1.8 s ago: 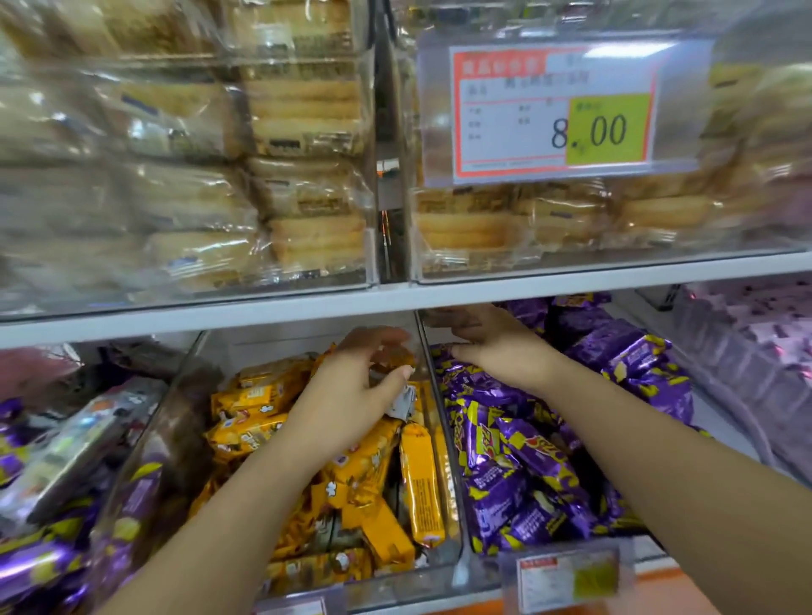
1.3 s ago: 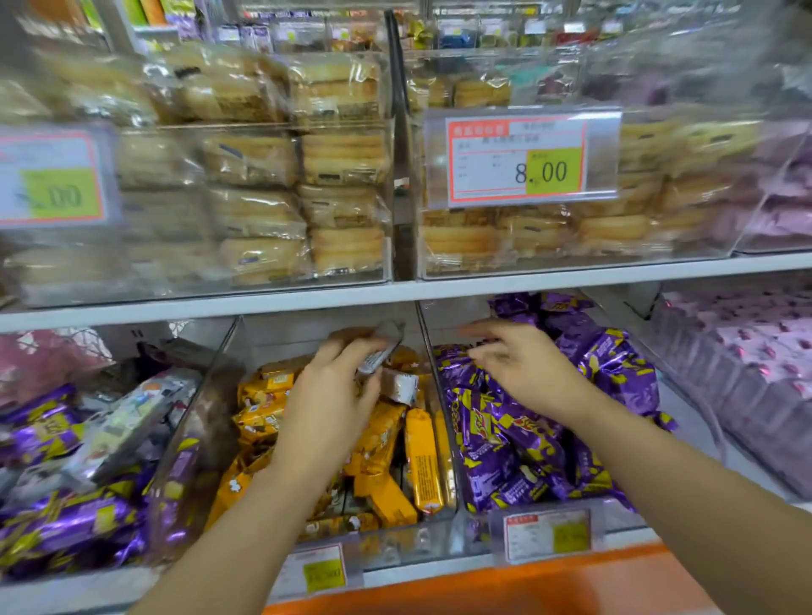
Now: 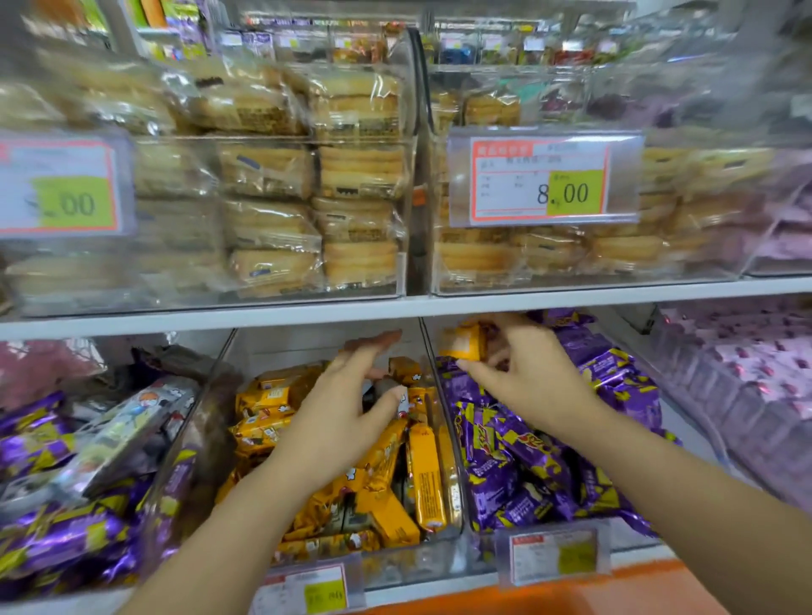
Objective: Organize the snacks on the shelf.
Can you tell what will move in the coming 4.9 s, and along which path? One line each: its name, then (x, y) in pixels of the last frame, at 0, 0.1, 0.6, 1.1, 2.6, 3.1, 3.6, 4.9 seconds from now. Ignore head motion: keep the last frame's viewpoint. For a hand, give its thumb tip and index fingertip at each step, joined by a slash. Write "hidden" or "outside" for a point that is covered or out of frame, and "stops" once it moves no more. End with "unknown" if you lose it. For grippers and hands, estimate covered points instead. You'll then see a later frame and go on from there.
orange snack bar: (464, 342) (422, 367) (366, 426) hidden hidden hidden (381, 432) hidden
silver snack bar: hidden hidden hidden hidden (506, 410) (505, 355) (348, 388) hidden
left hand: (404, 388)/(404, 335) (408, 398)/(407, 337) (377, 424)/(393, 390) (433, 403)/(454, 385) (512, 423)/(504, 387) (523, 371)/(510, 347) (361, 409)/(348, 368) (359, 408)/(374, 376)
right hand: (455, 359)/(453, 324) (429, 392)/(417, 350) (527, 435)/(510, 387) (467, 425)/(455, 356) (569, 363)/(558, 346) (564, 380)/(553, 356) (518, 459)/(499, 430) (457, 395)/(462, 358)

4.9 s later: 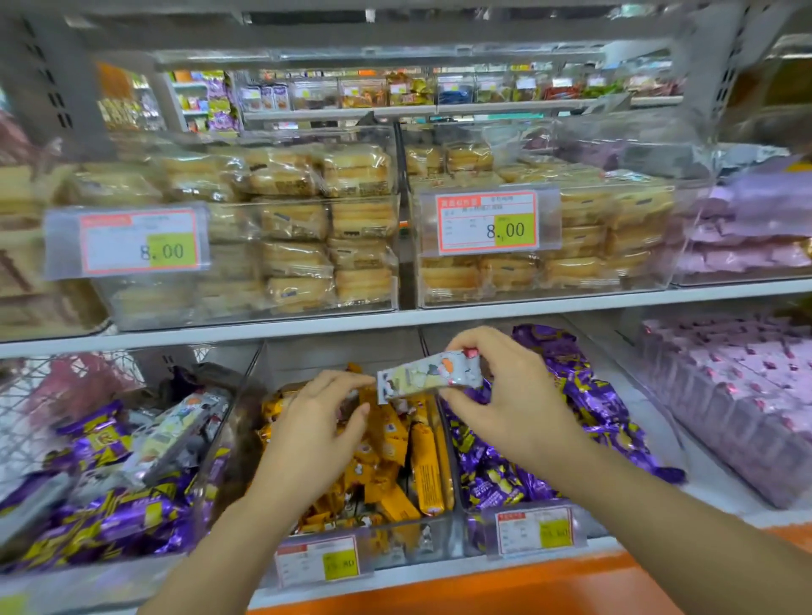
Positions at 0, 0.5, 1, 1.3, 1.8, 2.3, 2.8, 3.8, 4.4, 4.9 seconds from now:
white printed snack bar: (429, 374) (401, 486) (389, 503) stops
orange snack bar: hidden hidden hidden hidden hidden hidden hidden (414, 383) (410, 444) hidden
left hand: (365, 404)/(377, 377) (404, 463)/(412, 430) (438, 466)/(431, 445) (518, 420)/(529, 406) (513, 463)/(505, 430) (511, 454)/(512, 441) (525, 450)/(522, 423) (407, 409)/(420, 386) (302, 472)/(293, 461) (518, 413)/(528, 403)
right hand: (442, 387)/(443, 356) (446, 412)/(432, 385) (537, 402)/(529, 388) (561, 444)/(564, 416) (573, 462)/(558, 407) (569, 459)/(554, 405) (569, 464)/(563, 383) (506, 441)/(493, 386) (454, 423)/(422, 380) (608, 408)/(585, 395)

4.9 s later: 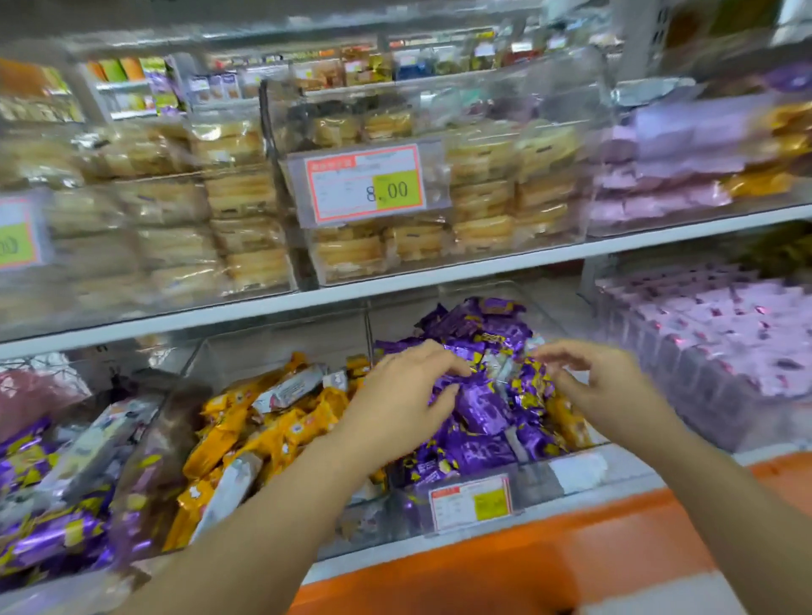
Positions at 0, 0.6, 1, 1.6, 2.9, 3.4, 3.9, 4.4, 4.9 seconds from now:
orange snack bar: (567, 421) (567, 421) (581, 429) (579, 376) (345, 432) (359, 441) hidden hidden hidden
white printed snack bar: (499, 366) (507, 368) (515, 372) (522, 361) (220, 391) (199, 402) stops
left hand: (455, 386)/(466, 375) (503, 390)/(511, 350) (519, 396)/(526, 351) (515, 365)/(520, 356) (225, 424)/(221, 409) (362, 391)/(371, 385) (525, 349)/(532, 326) (518, 353)/(543, 348) (505, 353)/(472, 340)
right hand: (552, 373)/(526, 362) (584, 394)/(557, 385) (581, 418)/(561, 401) (569, 371)/(564, 345) (340, 399)/(328, 349) (474, 374)/(458, 357) (571, 358)/(560, 337) (570, 358)/(555, 338) (557, 355)/(545, 335)

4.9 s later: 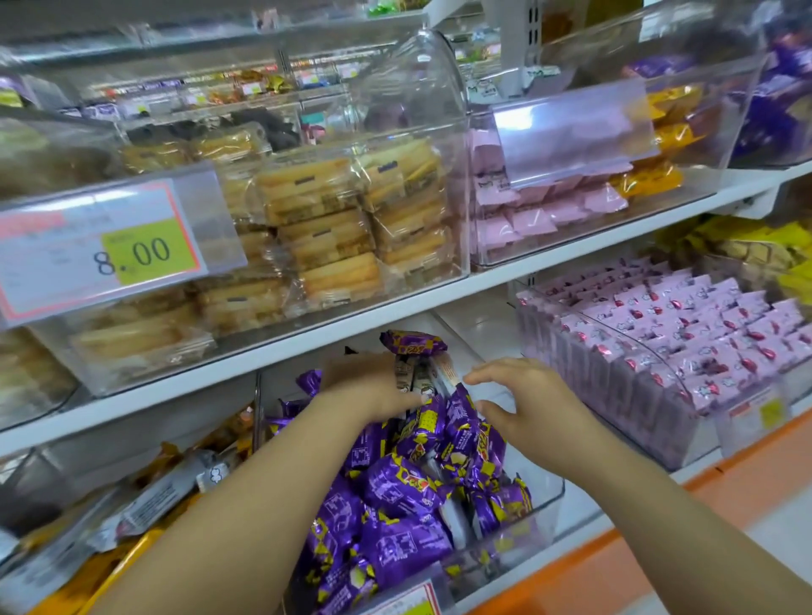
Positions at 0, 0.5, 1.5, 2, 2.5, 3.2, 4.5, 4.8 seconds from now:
brown and silver snack bar: (403, 374) (340, 358) (172, 487) stops
bunch of silver snack bars: hidden hidden (407, 398) (431, 386) (427, 376) (439, 368) (447, 358) (458, 358)
white and tan snack bar: (443, 374) (443, 374) (443, 374) (443, 374) (443, 374) (465, 369) (483, 365) (493, 368)
left hand: (423, 395)/(388, 384) (349, 365)/(340, 365) (374, 383)/(377, 370) (454, 393)/(411, 394) (472, 391)/(426, 375) (486, 384)/(451, 346) (491, 363)/(477, 338) (471, 378)/(483, 344)
right hand: (473, 397)/(457, 374) (428, 419)/(401, 382) (463, 407)/(445, 397) (494, 396)/(478, 385) (482, 391)/(468, 382) (489, 391)/(474, 376) (493, 376)/(480, 334) (480, 380)/(468, 337)

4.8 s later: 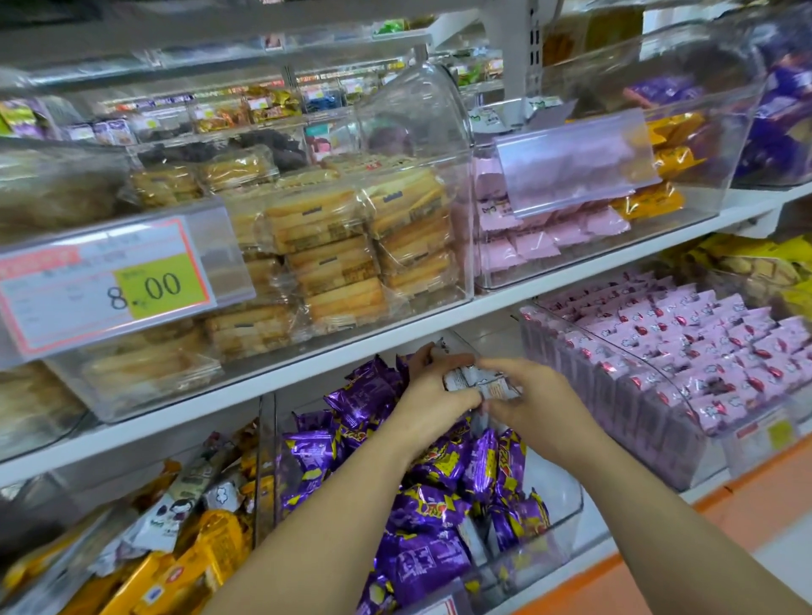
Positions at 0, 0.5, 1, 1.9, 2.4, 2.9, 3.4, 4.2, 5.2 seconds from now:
bunch of silver snack bars: (462, 377) (435, 393) (80, 563) (19, 575) hidden hidden hidden hidden hidden
white and tan snack bar: (497, 385) (484, 402) (206, 523) (151, 513) hidden hidden hidden hidden hidden
white and tan snack bar: hidden hidden hidden hidden hidden (468, 523) (468, 523) (470, 530) (458, 486)
left hand: (476, 396)/(487, 363) (455, 404)/(472, 359) (147, 589)/(137, 551) outside/(150, 539) (285, 543)/(317, 482) (450, 554)/(458, 484) (410, 427)/(410, 393) (426, 505)/(423, 486) (430, 503)/(428, 487)
right hand: (484, 399)/(472, 355) (461, 418)/(454, 401) (217, 580)/(183, 578) (156, 575)/(143, 510) (428, 526)/(415, 503) (481, 462)/(425, 429) (476, 423)/(442, 396) (441, 517)/(428, 477) (436, 479)/(422, 452)

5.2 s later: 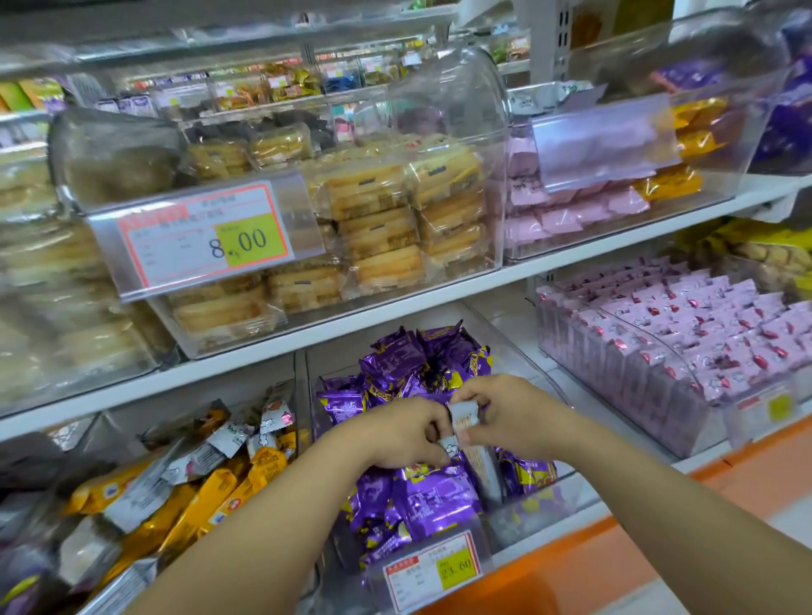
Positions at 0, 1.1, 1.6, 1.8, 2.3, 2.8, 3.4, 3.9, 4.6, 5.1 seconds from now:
white printed snack bar: (452, 446) (22, 610) stops
white and tan snack bar: (475, 444) (263, 421) stops
silver snack bar: hidden hidden hidden hidden hidden hidden (426, 463) (283, 446) (248, 428) (151, 454)
left hand: (449, 457)/(448, 443) (191, 491)/(208, 458) (488, 430)/(502, 417) (494, 469)/(488, 458) (498, 496)/(525, 465) (494, 501)/(516, 487) (406, 462)/(442, 456) (256, 449)/(280, 442) (228, 437)/(247, 417) (146, 470)/(162, 442)
right hand: (456, 434)/(444, 410) (291, 459)/(262, 418) (545, 405)/(529, 389) (550, 407)/(534, 390) (540, 419)/(519, 403) (552, 458)/(542, 469) (495, 440)/(469, 439) (394, 528)/(381, 454) (410, 477)/(400, 499) (368, 476)/(361, 447)

